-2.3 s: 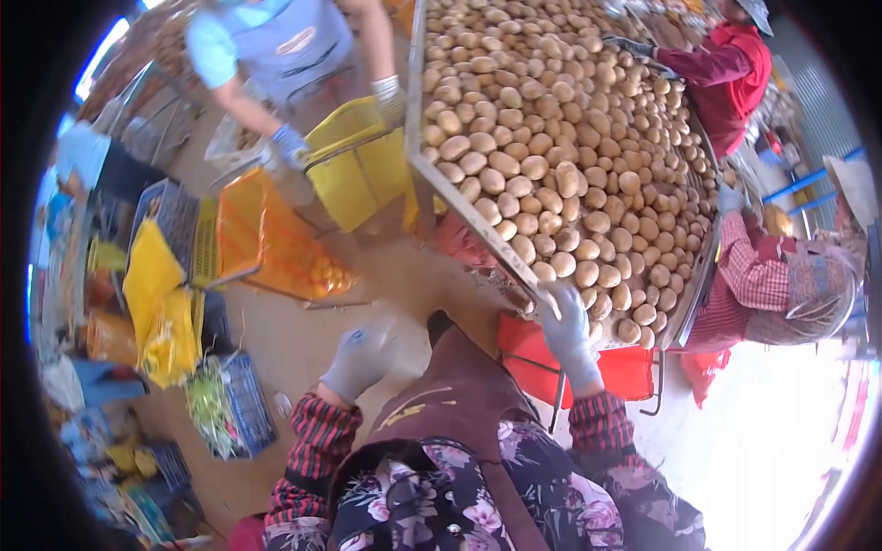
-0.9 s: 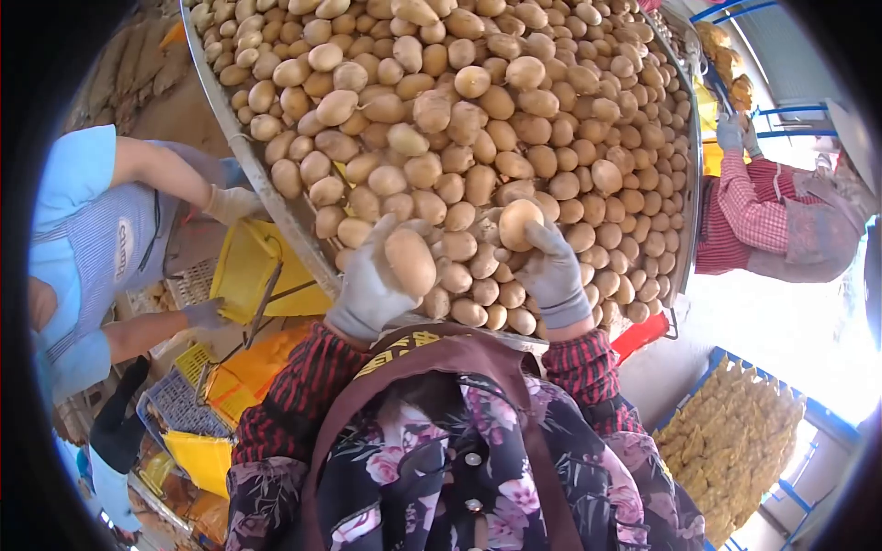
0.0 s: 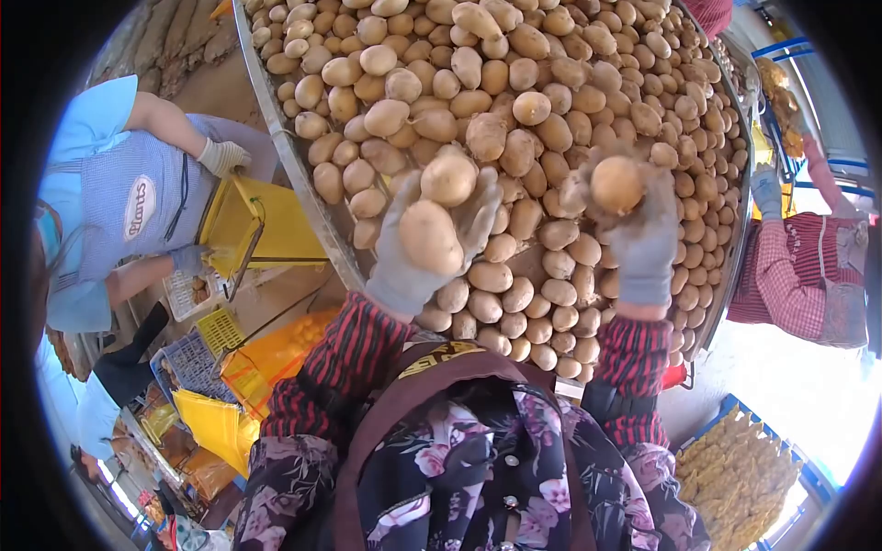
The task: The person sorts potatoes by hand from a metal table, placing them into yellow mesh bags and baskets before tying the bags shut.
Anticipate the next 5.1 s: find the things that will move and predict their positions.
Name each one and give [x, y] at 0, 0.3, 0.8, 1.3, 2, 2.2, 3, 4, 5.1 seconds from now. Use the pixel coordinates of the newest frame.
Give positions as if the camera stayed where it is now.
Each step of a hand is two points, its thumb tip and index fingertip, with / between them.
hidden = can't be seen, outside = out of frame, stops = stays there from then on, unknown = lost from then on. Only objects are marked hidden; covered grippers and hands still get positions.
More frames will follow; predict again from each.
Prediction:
large oval potato: [430, 237] [429, 281] [287, 421] hidden hidden hidden hidden hidden hidden
round pale potato: [448, 179] [444, 213] [255, 395] [228, 425] [309, 327] [294, 296] [224, 313] hidden hidden
round brown potato: [616, 185] [554, 279] [503, 326] [399, 375] [493, 347] [474, 333] [337, 290] [312, 288] [283, 200]
left hand: [410, 174]/[472, 165] [394, 208]/[460, 197] [247, 408]/[256, 380] [220, 440]/[217, 414] [280, 353]/[299, 277] [255, 323]/[293, 235] [203, 311]/[216, 298] [287, 271]/[331, 264] [273, 166]/[301, 151]
right hand: [657, 172]/[625, 151] [591, 253]/[549, 236] [525, 306]/[489, 291] [420, 407]/[389, 327] [511, 392]/[497, 291] [485, 376]/[486, 277] [340, 252]/[319, 259] [301, 320]/[301, 248] [351, 116]/[363, 101]

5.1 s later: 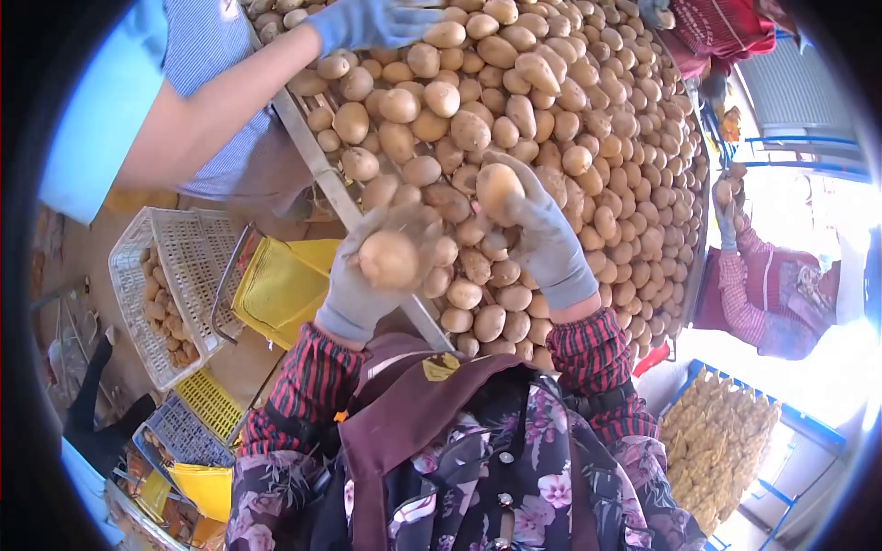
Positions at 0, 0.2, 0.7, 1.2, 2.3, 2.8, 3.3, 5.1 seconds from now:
round brown potato: [389, 259] [397, 254] [331, 263] hidden hidden hidden hidden hidden
oval tan potato: [499, 191] [502, 214] [479, 246] [446, 263] [508, 336] [504, 358] [525, 354] [371, 266]
left hand: [369, 218]/[406, 202] [368, 213]/[410, 197] [301, 222]/[346, 224] [285, 294]/[315, 275] [487, 296]/[502, 289] [479, 348]/[520, 320] [518, 351]/[536, 334] [357, 244]/[385, 233]
right hand: [518, 185]/[488, 159] [537, 201]/[480, 192] [515, 211]/[441, 234] [476, 224]/[416, 249] [511, 320]/[475, 306] [566, 355]/[549, 321] [553, 308]/[553, 296] [564, 156]/[579, 127]

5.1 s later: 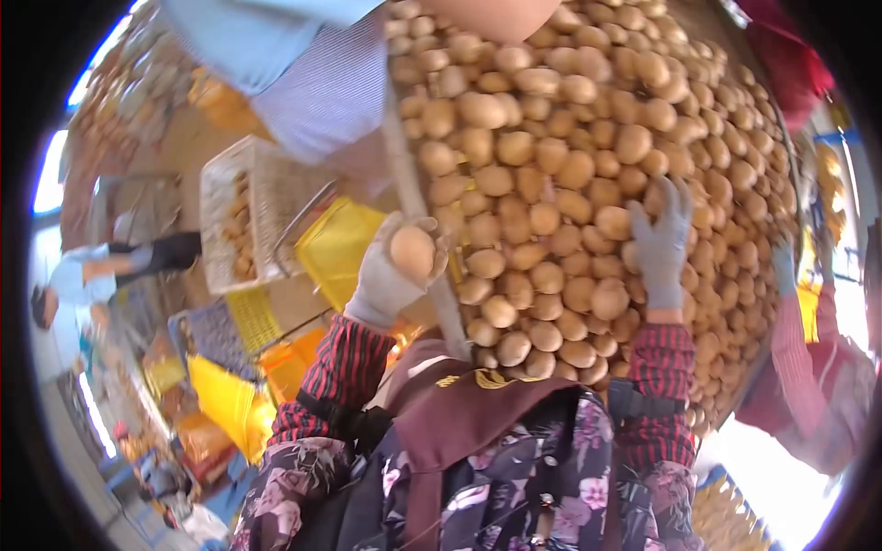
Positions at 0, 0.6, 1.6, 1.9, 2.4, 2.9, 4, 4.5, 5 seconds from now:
small oval potato: hidden hidden [518, 249] [584, 276] [535, 335] [472, 306] [487, 291] [431, 325] [342, 304]
long brown potato: hidden hidden [674, 168] [697, 243] [565, 306] [498, 258] [516, 251] [453, 279] [339, 274]
oblong tan potato: hidden hidden hidden hidden hidden hidden [722, 243] [663, 284] [573, 341]
left hand: [405, 230]/[435, 229] [413, 203]/[408, 184] [523, 248]/[536, 224] [599, 292]/[628, 246] [553, 305]/[574, 307] [463, 245]/[510, 252] [480, 225]/[528, 236] [414, 266]/[467, 264] [312, 277]/[338, 260]
right hand: [640, 206]/[663, 179] [600, 231]/[616, 207] [673, 177]/[686, 161] [721, 256]/[701, 226] [583, 320]/[586, 304] [677, 199]/[682, 191] [749, 264]/[740, 213] [695, 278]/[669, 254] [582, 328]/[575, 302]

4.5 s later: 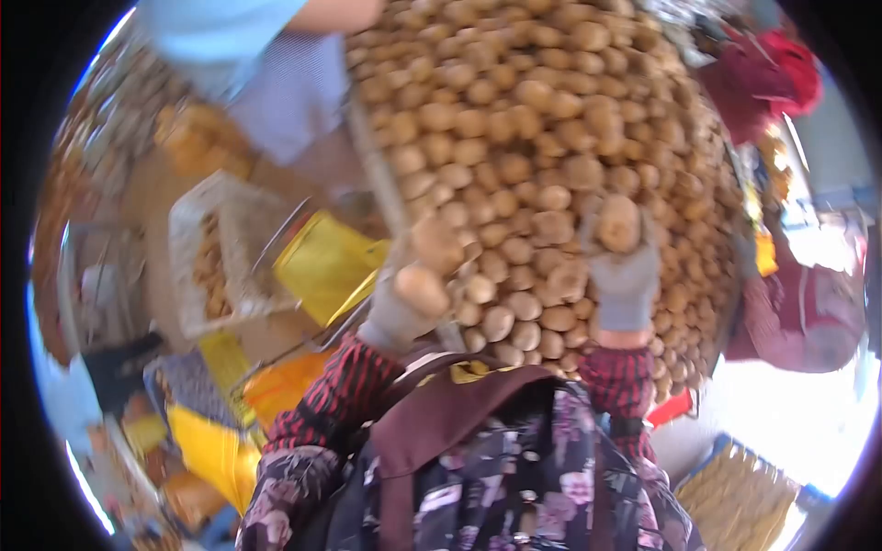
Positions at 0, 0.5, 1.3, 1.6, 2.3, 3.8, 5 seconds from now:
small oval potato: [420, 289] [325, 301] hidden hidden hidden hidden hidden
long brown potato: [436, 242] [321, 271] hidden hidden hidden hidden hidden
oblong tan potato: [619, 223] [552, 293] [533, 285] [500, 277] [506, 204] [399, 266] hidden
large scarred potato: hidden hidden hidden hidden hidden [611, 301] [534, 302]
left hand: [400, 234]/[446, 229] [295, 275]/[319, 257] [533, 250]/[540, 243] [502, 249]/[520, 256] [521, 177]/[528, 170] [369, 240]/[419, 241] [540, 337]/[540, 255]
right hand: [645, 211]/[618, 196] [558, 276]/[546, 259] [536, 290]/[538, 257] [600, 129]/[609, 111] [624, 137]/[640, 116] [649, 289]/[602, 272] [545, 238]/[545, 228]

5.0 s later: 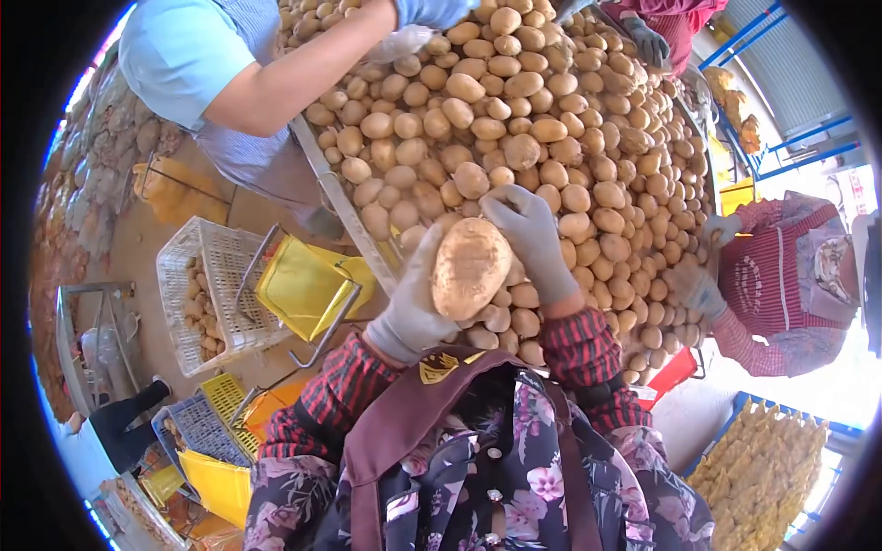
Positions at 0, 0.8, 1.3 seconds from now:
large scarred potato: [470, 267] [282, 413] hidden
left hand: [482, 300]/[469, 221] [258, 428]/[263, 401] [276, 235]/[289, 222]
right hand: [481, 210]/[483, 202] [453, 290]/[445, 282] [468, 271]/[469, 246]

